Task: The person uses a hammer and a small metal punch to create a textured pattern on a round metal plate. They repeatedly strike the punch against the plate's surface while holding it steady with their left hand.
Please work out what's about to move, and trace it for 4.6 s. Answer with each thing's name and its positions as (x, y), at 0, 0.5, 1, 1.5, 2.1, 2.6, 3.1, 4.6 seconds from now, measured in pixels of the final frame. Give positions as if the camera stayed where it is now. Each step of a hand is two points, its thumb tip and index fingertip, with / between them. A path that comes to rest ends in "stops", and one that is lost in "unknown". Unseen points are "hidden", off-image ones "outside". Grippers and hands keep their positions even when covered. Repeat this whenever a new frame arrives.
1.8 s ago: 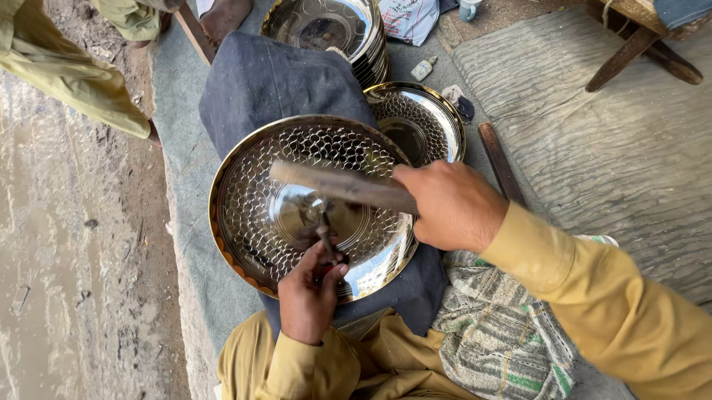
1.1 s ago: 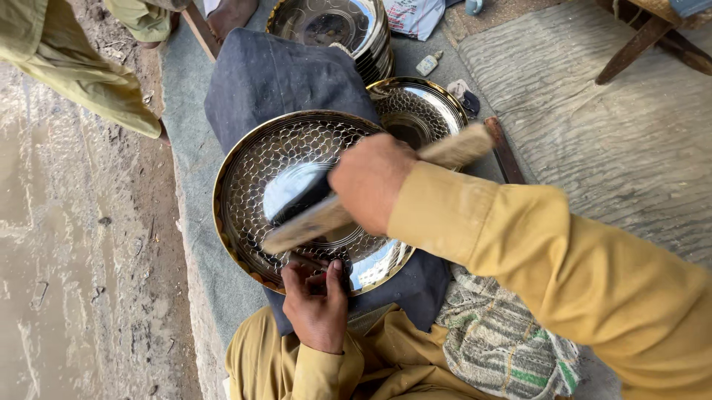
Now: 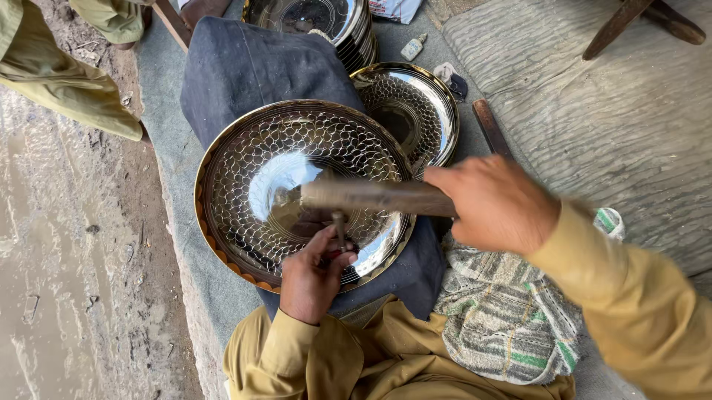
wooden mallet stick: (412, 198) (452, 256) (438, 199) (459, 253) (471, 271) (470, 277) (442, 206) (466, 276)
small metal punch: (339, 229) (357, 228) (333, 239) (381, 238) (398, 260) (393, 255) (336, 230) (394, 249)
large patterned metal plate with gold rim: (305, 197) (315, 195) (310, 189) (313, 191) (312, 193) (312, 194) (312, 192) (315, 187)
left hand: (353, 255)/(339, 224) (366, 257)/(366, 221) (355, 245)/(335, 215) (373, 263)/(385, 231) (377, 276)/(400, 256) (371, 269)/(393, 249) (352, 248)/(337, 227) (376, 261)/(394, 240)
right hand: (465, 215)/(436, 191) (457, 286)/(470, 267) (462, 210)/(436, 193) (468, 287)/(472, 265) (467, 305)/(483, 294) (459, 306)/(472, 289) (467, 232)/(464, 199) (459, 297)/(476, 283)

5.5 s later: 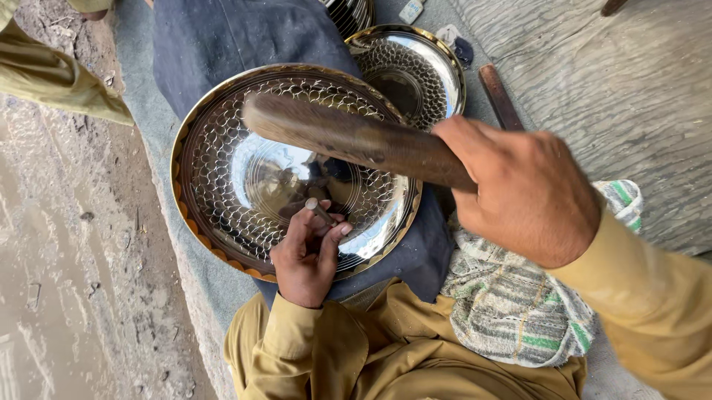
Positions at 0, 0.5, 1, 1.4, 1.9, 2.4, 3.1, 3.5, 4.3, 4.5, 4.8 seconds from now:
wooden mallet stick: (417, 153) (464, 220) (471, 244) (486, 265) (436, 193) (428, 188) (414, 184) (466, 240) (431, 201) (405, 161) (359, 158)
small metal punch: (320, 213) (354, 213) (393, 229) (394, 237) (341, 206) (313, 208) (337, 212) (377, 222) (321, 212) (290, 219) (294, 221)
left hand: (339, 227)/(323, 207) (359, 233)/(354, 197) (369, 241)/(396, 218) (369, 243)/(398, 225) (345, 230)/(338, 198) (331, 223)/(310, 193) (346, 231)/(339, 198) (357, 237)/(383, 213) (331, 223)/(321, 206) (320, 223)/(301, 218) (323, 224)/(304, 224)
right hand: (449, 164)/(438, 142) (506, 249)/(493, 207) (463, 284)/(482, 264) (463, 278)/(489, 269) (479, 227)/(475, 201) (462, 216)/(453, 174) (463, 215)/(444, 163) (463, 275)/(477, 252) (482, 220)/(460, 187) (452, 190)/(429, 138) (401, 152)/(375, 136)

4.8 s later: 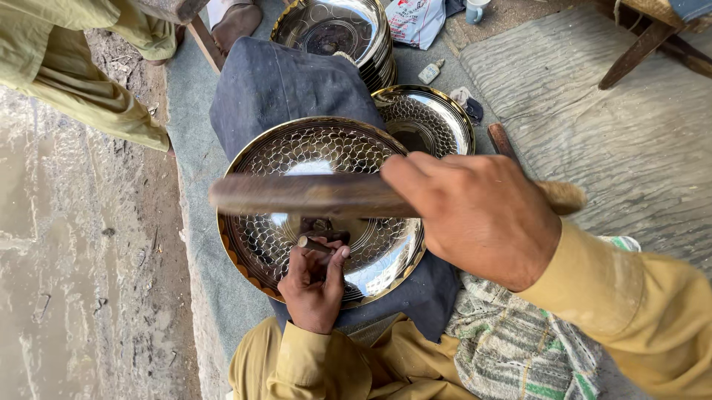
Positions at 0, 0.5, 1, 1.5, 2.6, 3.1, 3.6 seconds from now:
wooden mallet stick: (389, 197) (445, 233) (451, 229) (488, 294) (415, 215) (431, 238) hidden
small metal punch: (315, 246) (342, 241) (332, 247) (301, 275) (337, 260) (281, 296) hidden
left hand: (341, 251)/(324, 250) (352, 254)/(349, 230) (345, 249)/(337, 240) (326, 295)/(311, 266) (354, 273)/(331, 247) (311, 298)/(280, 282) (310, 350)/(284, 332)
right hand: (426, 194)/(405, 179) (486, 250)/(452, 210) (471, 246)/(446, 208) (487, 327)/(501, 305) (421, 216)/(398, 197) (474, 255)/(444, 218) (507, 328)/(532, 297)

